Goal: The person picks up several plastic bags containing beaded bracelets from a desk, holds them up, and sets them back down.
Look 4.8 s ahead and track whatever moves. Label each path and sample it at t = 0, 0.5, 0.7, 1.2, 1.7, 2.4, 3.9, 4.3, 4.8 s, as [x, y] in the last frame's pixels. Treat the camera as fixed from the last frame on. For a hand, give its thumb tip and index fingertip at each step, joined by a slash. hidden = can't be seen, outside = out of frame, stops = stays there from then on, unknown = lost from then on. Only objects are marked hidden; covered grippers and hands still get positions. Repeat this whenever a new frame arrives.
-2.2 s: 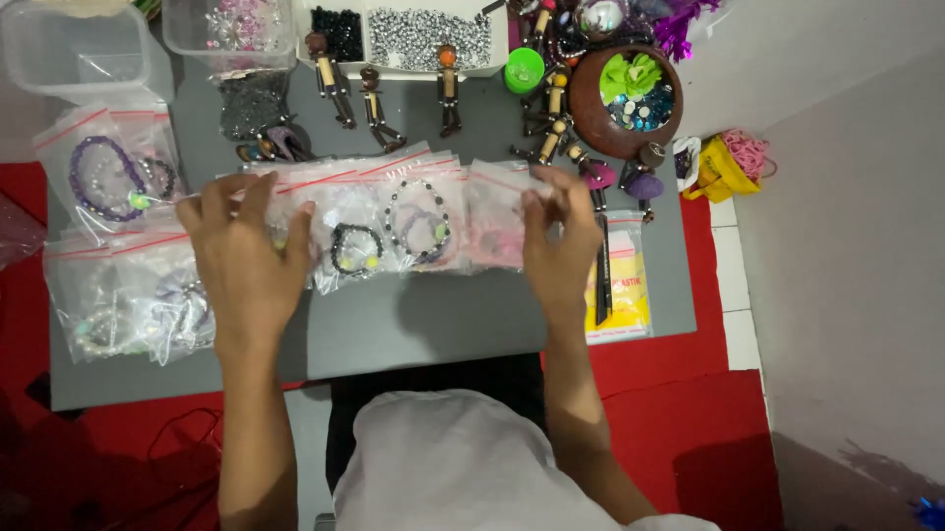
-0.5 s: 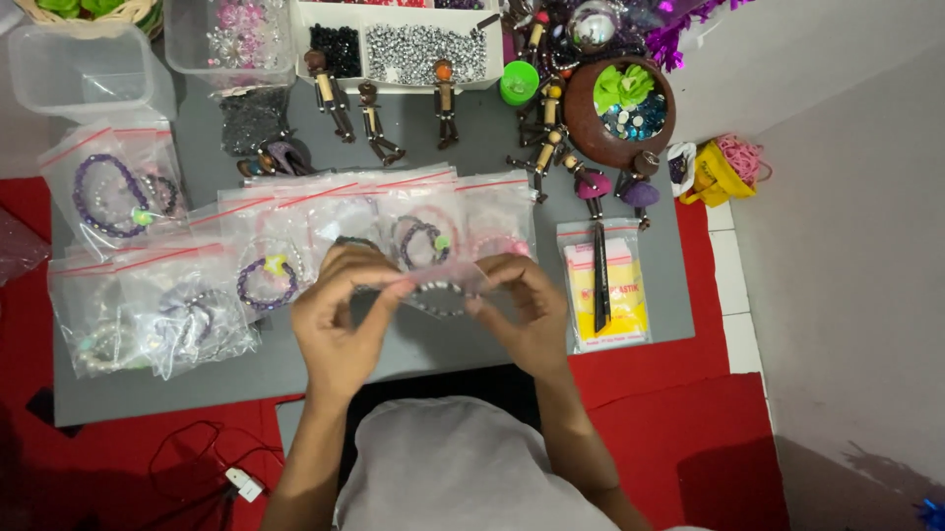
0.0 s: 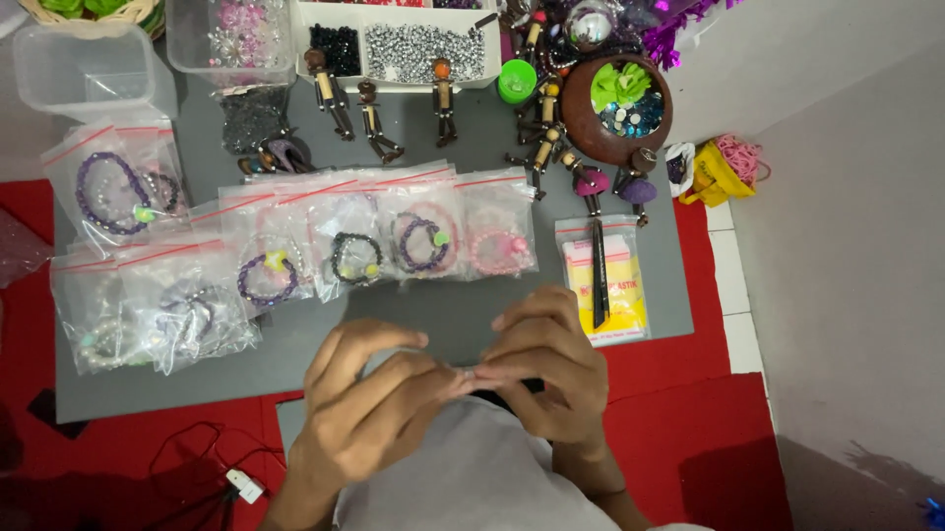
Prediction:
bag with black and clear bead bracelet: [472, 379] [470, 386] [462, 321] [502, 347] [484, 410] [502, 240] [485, 225] stops
bag with purple bracelet with green charm: [422, 233] [422, 233] [422, 233] [422, 233] [422, 233] [422, 233] [446, 309] [475, 373] [469, 379]
left hand: [469, 379]/[449, 377] [429, 395]/[433, 385] [439, 364]/[412, 312] [460, 377]/[476, 360] [462, 437]/[458, 424] [412, 303]/[397, 266] [405, 295]/[402, 293] [475, 376]/[461, 351] [450, 379]/[432, 384]
right hand: [486, 367]/[475, 373] [500, 378]/[504, 375] [504, 331]/[511, 330] [486, 385]/[505, 338] [509, 414]/[509, 416] [522, 233]/[539, 219] [473, 334]/[522, 289] [482, 365]/[481, 362] [490, 369]/[500, 365]

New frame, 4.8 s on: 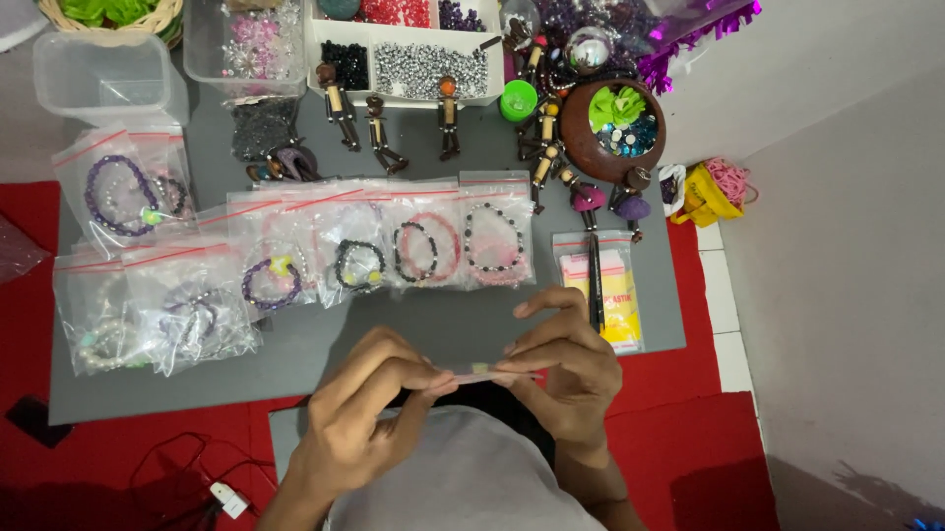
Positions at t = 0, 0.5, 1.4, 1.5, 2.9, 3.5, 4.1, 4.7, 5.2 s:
bag with purple bracelet with green charm: [475, 373] [401, 332] [466, 361] [468, 368] [459, 245] [425, 240] stops
bag with black bracelet with yellow charm: [357, 254] [357, 254] [357, 254] [357, 254] [357, 254] [357, 254] [429, 307] [457, 350] [457, 328]
left hand: [454, 377]/[438, 381] [357, 356]/[355, 357] [448, 364]/[456, 356] [463, 374]/[463, 359] [312, 248]/[274, 223] [303, 233]/[287, 223] [427, 320]/[427, 297] [431, 352]/[428, 353] [408, 320]/[390, 278]
right hand: [493, 369]/[503, 364] [496, 371]/[513, 304] [479, 370]/[509, 300] [482, 366]/[486, 363] [468, 241]/[477, 219] [455, 257]/[454, 245] [428, 310]/[427, 313] [491, 335]/[482, 339] [473, 322]/[473, 306]

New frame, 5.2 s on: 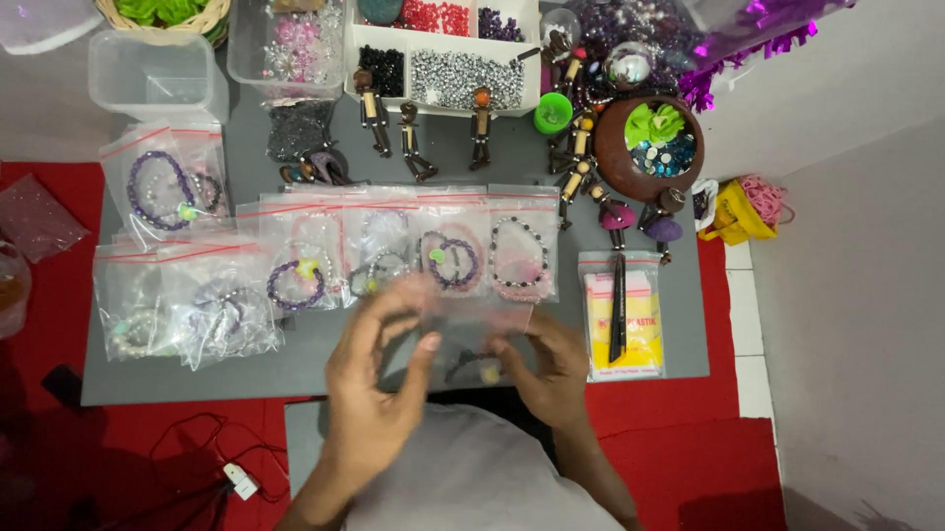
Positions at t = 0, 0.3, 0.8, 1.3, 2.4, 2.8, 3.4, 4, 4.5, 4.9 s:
bag with black bracelet with yellow charm: [478, 345] [458, 335] [472, 374] [476, 374] [444, 265] [459, 250] stops
bag with purple bracelet with yellow charm: [297, 273] [297, 273] [297, 273] [297, 273] [297, 273] [297, 273] [300, 266] [393, 289] [490, 301] [490, 318]
left hand: [430, 336]/[416, 293] [464, 356]/[452, 298] [468, 379]/[464, 365] [466, 374]/[465, 369] [447, 288]/[436, 268] [441, 266]/[420, 221] [294, 264]/[244, 223] [393, 289]/[376, 252] [479, 291]/[480, 293] [460, 310]/[471, 319]
right hand: [494, 340]/[496, 324] [461, 365]/[458, 341] [495, 371]/[481, 350] [485, 374]/[479, 366] [594, 277]/[583, 256] [547, 291]/[543, 274] [536, 301]/[532, 288] [490, 307]/[499, 267] [483, 304]/[497, 275] [511, 306]/[509, 307]

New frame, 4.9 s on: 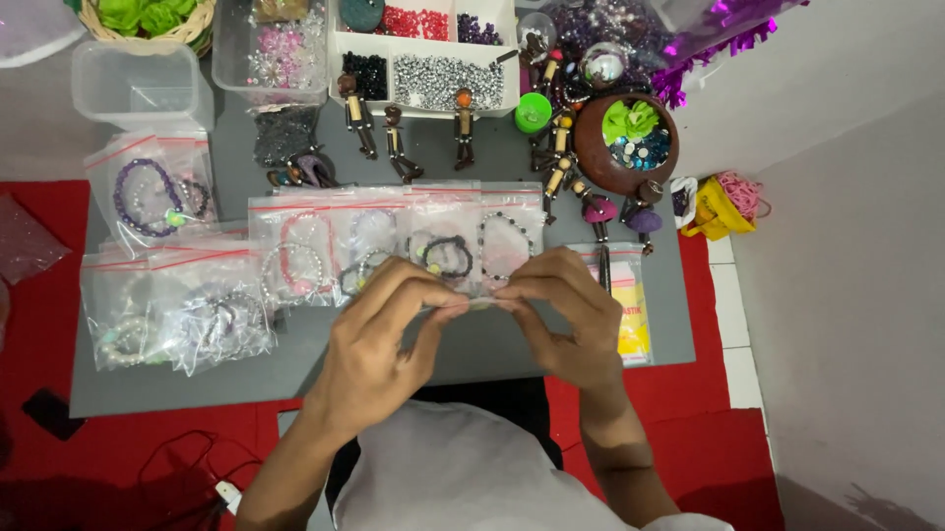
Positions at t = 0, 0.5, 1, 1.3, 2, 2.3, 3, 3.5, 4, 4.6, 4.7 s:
bag with purple bracelet with yellow charm: [480, 302] [478, 284] [398, 260] [373, 262] stops
bag with silver bead bracelet: hidden hidden hidden hidden hidden hidden [248, 294] [397, 300] [460, 260] [438, 272] [428, 278]
bag with small plain purple bracelet: hidden hidden hidden hidden hidden hidden [237, 297] [369, 291] [393, 282] stops
left hand: [451, 298]/[462, 305] [457, 333]/[457, 291] [380, 244]/[396, 222] [350, 201]/[349, 176] [404, 295]/[396, 260] [262, 279]/[225, 252] [223, 300]/[195, 313] [386, 282]/[370, 273] [374, 292]/[360, 274] [435, 286]/[394, 256] [427, 287]/[386, 262]
right hand: [500, 294]/[498, 294] [517, 298]/[518, 285] [509, 317]/[501, 296] [538, 312]/[530, 293] [546, 299]/[538, 285] [558, 309]/[549, 299] [547, 309]/[539, 301] [432, 293]/[435, 266] [495, 260]/[503, 254] [468, 288]/[480, 266] [457, 298]/[475, 264]

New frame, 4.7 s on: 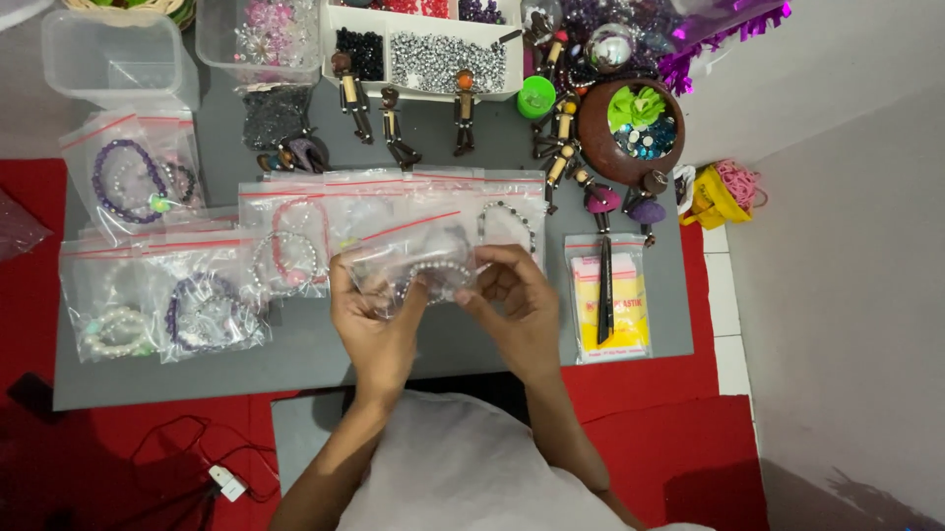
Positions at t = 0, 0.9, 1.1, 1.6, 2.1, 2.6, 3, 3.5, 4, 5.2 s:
bag with silver bead bracelet: [428, 271] [408, 276] [365, 263] [377, 238] [375, 248] [375, 248] [375, 248] [375, 248] hidden hidden
bag with small plain purple bracelet: [391, 276] [467, 262] [526, 238] [514, 243] stops
bag with large purple bracelet with pink charm: [205, 301] [205, 301] [205, 301] [205, 301] [205, 301] [205, 301] [206, 295] [296, 271] [363, 270] [359, 246]
bag with white pearl bracelet: hidden hidden hidden hidden hidden hidden [224, 313] [329, 293] [467, 255] [480, 292]
left hand: [426, 279]/[384, 254] [385, 282]/[386, 243] [365, 264]/[378, 253] [376, 243]/[339, 187] [405, 253]/[379, 223] [230, 270]/[168, 239] [197, 280]/[166, 289] [288, 278]/[239, 301] [365, 258]/[345, 242] [450, 284]/[455, 260]
right hand: [457, 291]/[476, 256] [497, 270]/[499, 258] [547, 248]/[557, 234] [541, 257]/[557, 227] [538, 263]/[537, 241] [571, 263]/[573, 249] [574, 270]/[573, 260] [511, 288]/[514, 271] [492, 268]/[502, 254] [536, 273]/[540, 261]

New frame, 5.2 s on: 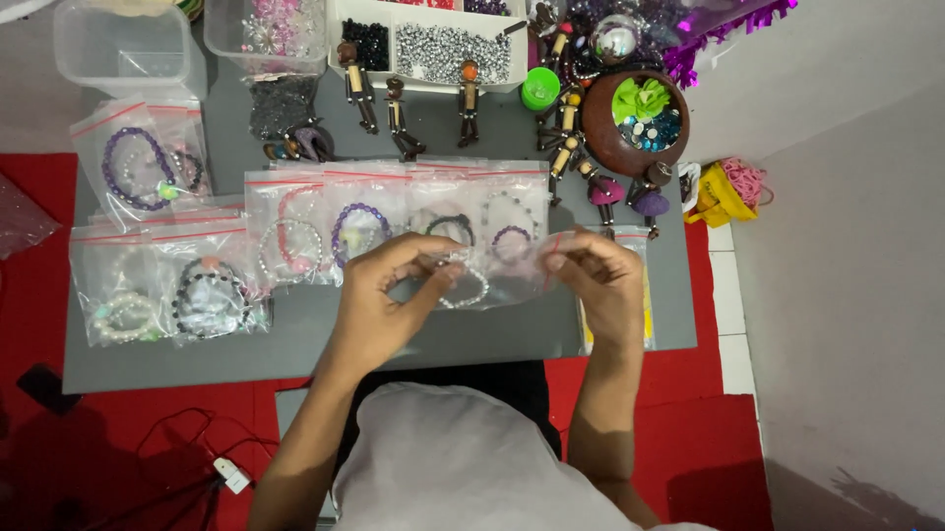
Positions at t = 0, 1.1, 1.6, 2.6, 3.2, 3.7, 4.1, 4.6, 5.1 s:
bag with white pearl bracelet: [484, 279] [490, 307] [468, 301] [492, 304] [480, 287] [467, 286] [469, 276] [467, 274] [473, 286]
left hand: [455, 271]/[460, 246] [474, 315]/[484, 334] [437, 304]/[441, 325] [453, 300]/[437, 280] [429, 287]/[424, 287] [465, 310]/[438, 269] [466, 298]/[445, 260] [443, 291]/[435, 260] [424, 297]/[428, 258]
right hand: [540, 261]/[544, 250] [486, 309]/[485, 315] [508, 309]/[499, 325] [497, 311]/[505, 297] [528, 284]/[541, 273] [502, 293]/[499, 287] [528, 299]/[514, 262] [532, 267]/[534, 265] [522, 283]/[532, 272]

